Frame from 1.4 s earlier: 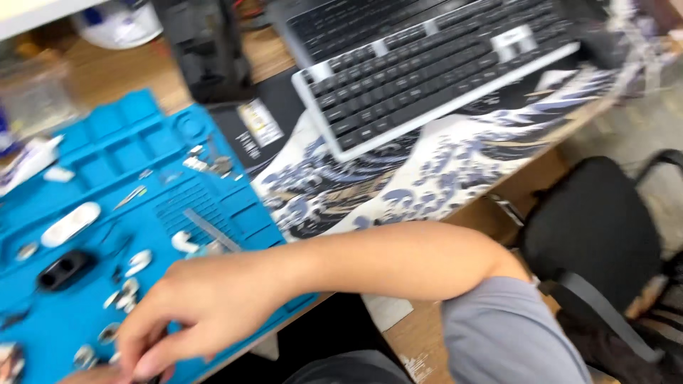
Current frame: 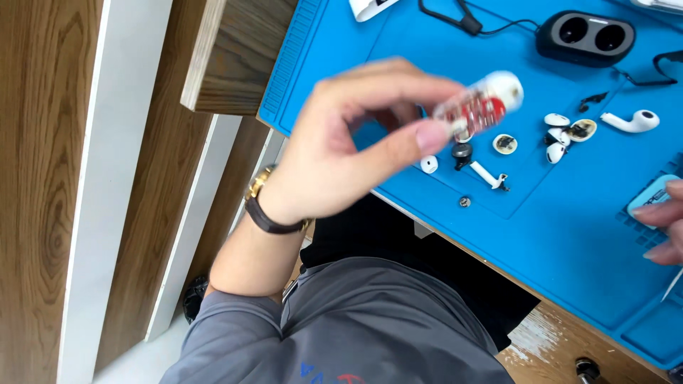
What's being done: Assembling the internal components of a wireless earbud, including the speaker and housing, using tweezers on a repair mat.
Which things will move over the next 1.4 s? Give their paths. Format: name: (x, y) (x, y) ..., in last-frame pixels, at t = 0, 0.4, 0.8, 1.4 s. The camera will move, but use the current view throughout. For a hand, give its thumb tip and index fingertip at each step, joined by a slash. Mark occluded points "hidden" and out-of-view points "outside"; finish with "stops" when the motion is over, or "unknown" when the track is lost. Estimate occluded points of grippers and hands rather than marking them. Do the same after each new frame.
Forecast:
white charging case insert with red circuit board: (479, 106) (565, 278) (561, 275) (506, 76)
left hand: (442, 134)/(461, 100) (529, 255)/(550, 294) (527, 276)/(553, 266) (497, 109)/(504, 38)

